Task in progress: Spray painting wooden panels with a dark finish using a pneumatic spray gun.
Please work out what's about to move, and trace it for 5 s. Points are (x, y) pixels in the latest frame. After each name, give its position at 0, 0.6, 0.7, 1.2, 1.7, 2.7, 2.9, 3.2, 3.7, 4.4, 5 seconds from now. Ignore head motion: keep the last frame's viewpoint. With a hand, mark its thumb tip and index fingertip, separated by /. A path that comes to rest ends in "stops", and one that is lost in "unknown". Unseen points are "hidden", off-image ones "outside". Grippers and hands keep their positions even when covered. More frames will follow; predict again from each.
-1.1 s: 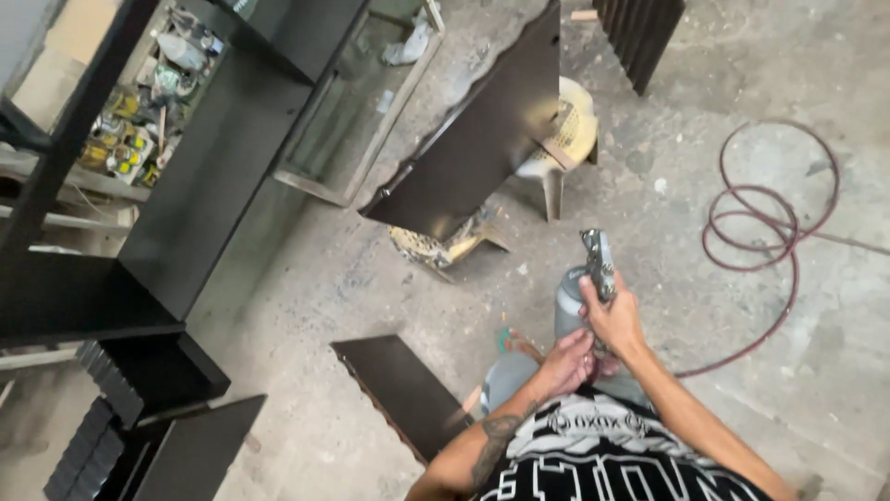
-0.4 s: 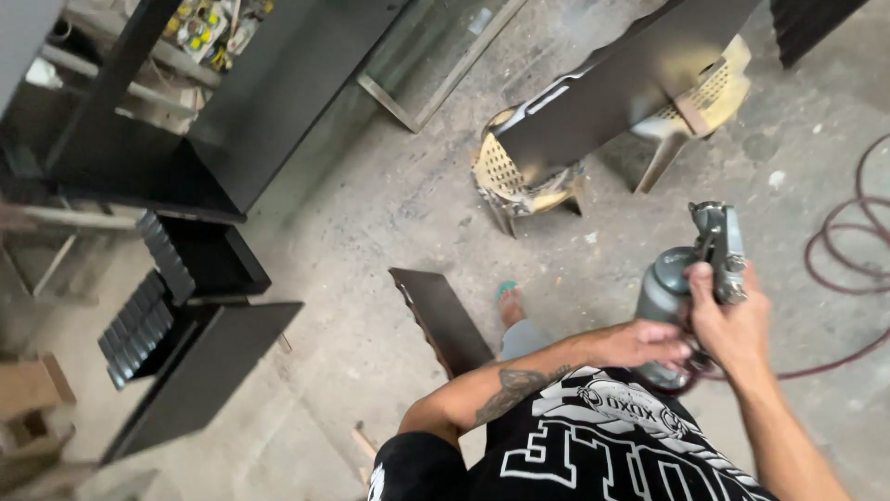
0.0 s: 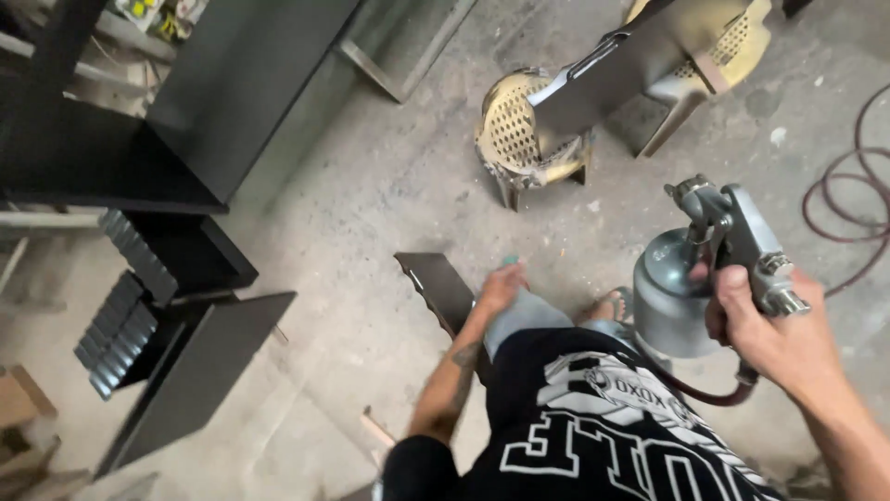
silver pneumatic spray gun: (706, 264) (649, 253) (637, 260) (620, 266) (634, 243) (650, 242) (678, 224) (723, 189) (758, 177) (777, 121) (882, 86)
left hand: (523, 277)/(529, 279) (483, 284)/(484, 291) (482, 270)/(483, 275) (478, 273)/(479, 272) (469, 264)/(470, 266) (472, 258)/(474, 261) (472, 256)/(471, 262) (485, 254)/(483, 263) (512, 247)/(512, 257) (503, 209)/(496, 218) (496, 209)/(499, 214)
right hand: (724, 266)/(697, 283) (654, 268)/(655, 277) (641, 275)/(644, 282) (616, 291)/(631, 287) (631, 264)/(634, 268) (655, 242)/(645, 264) (684, 234)/(668, 246) (722, 201)/(711, 217) (764, 173)/(754, 200) (785, 131)/(770, 156) outside/(860, 111)

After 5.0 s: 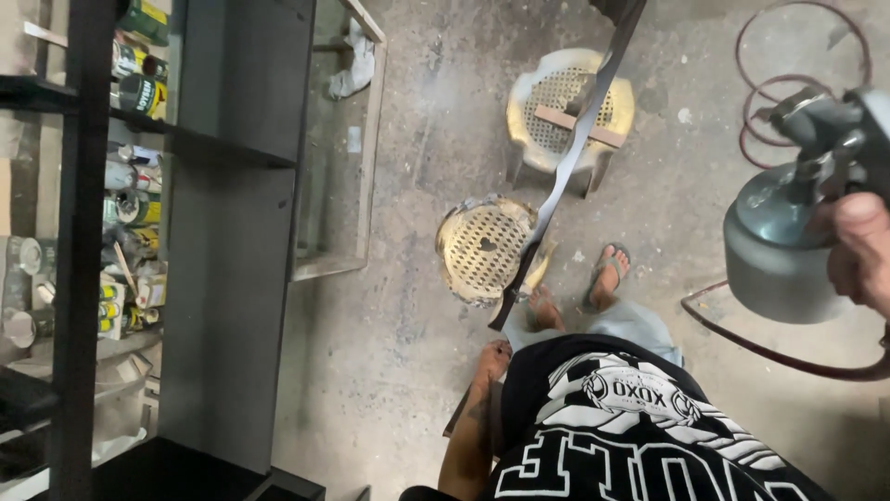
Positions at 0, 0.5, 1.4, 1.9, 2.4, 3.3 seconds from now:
silver pneumatic spray gun: (804, 202) (805, 227) (847, 156) (802, 255) (757, 356) (741, 462)
left hand: (511, 342)/(517, 345) (530, 335)/(526, 343) (538, 332)/(534, 337) (527, 332)/(527, 333) (507, 353)/(513, 358) (542, 403)/(547, 406)
right hand: (855, 192)/(796, 213) (832, 239)/(799, 225) outside/(856, 180) unknown

